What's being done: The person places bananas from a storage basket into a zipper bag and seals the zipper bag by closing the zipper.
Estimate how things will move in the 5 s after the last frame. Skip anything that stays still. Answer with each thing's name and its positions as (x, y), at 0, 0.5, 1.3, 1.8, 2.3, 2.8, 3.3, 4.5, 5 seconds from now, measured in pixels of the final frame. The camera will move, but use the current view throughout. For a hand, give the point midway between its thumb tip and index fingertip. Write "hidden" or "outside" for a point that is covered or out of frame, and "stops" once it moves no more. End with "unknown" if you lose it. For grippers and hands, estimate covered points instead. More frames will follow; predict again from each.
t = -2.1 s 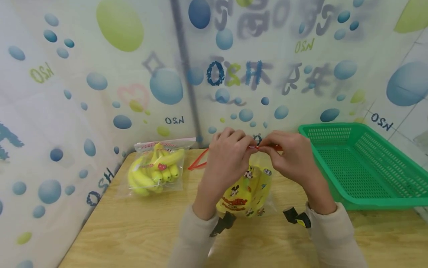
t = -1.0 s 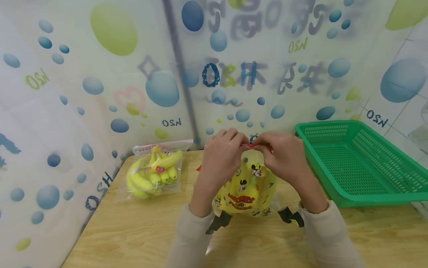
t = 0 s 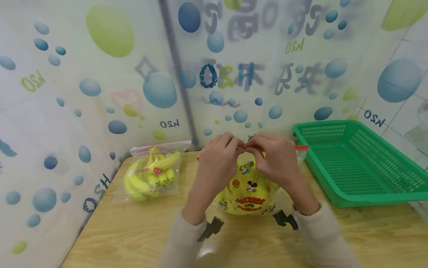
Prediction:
left hand: (239, 148) (231, 149) (229, 150) (225, 150) (223, 150) (225, 144) (217, 145) (209, 148) (210, 153)
right hand: (243, 148) (244, 148) (234, 151) (232, 151) (233, 151) (228, 149) unknown

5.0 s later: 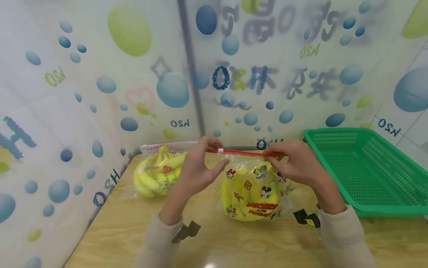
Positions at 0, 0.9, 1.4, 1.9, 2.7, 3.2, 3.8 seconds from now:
Mickey Mouse zipper bag of bananas: (254, 188) (256, 190) (256, 189) (254, 187) (246, 171) (241, 171) (240, 171)
left hand: (222, 154) (230, 185) (228, 185) (227, 185) (219, 175) stops
right hand: (262, 159) (292, 149) (279, 192) (279, 192) (268, 172) (263, 173) (261, 177)

